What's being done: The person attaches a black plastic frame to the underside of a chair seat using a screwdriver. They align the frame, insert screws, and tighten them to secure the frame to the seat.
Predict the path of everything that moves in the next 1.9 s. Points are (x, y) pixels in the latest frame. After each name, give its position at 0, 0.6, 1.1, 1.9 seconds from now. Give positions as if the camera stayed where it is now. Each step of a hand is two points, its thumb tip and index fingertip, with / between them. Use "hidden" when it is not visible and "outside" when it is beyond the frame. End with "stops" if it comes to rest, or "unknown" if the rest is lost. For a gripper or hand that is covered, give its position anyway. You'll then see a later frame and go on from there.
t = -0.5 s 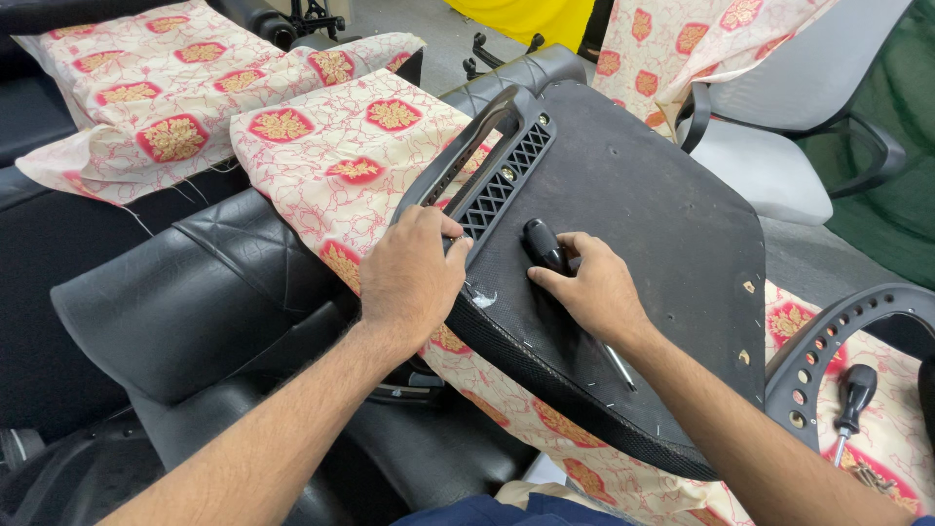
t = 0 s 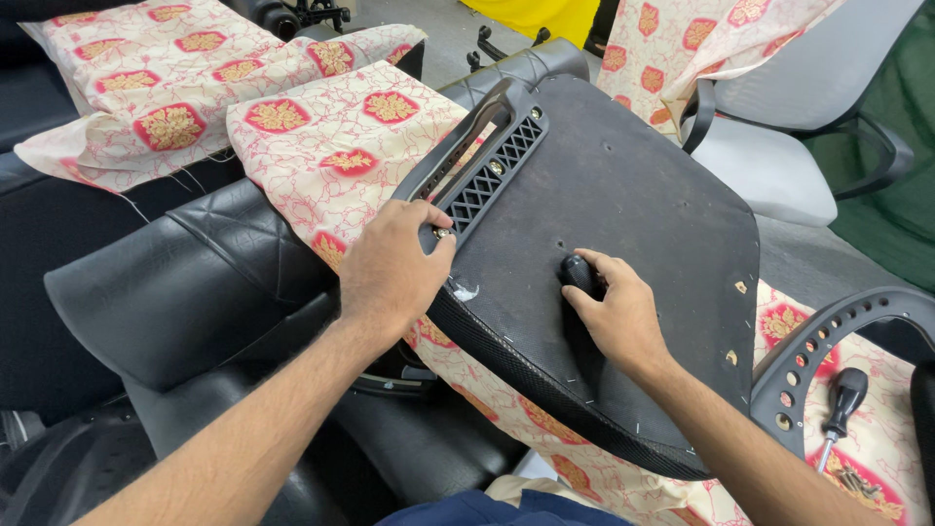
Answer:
black-handled screwdriver: (583, 282) (562, 285) (630, 330) (732, 360)
left hand: (451, 240)/(437, 225) (438, 245)/(427, 235) (445, 259)/(424, 221) (485, 331)/(484, 317)
right hand: (566, 290)/(578, 252) (544, 294)/(552, 249) (610, 335)/(621, 283) (707, 382)/(747, 342)

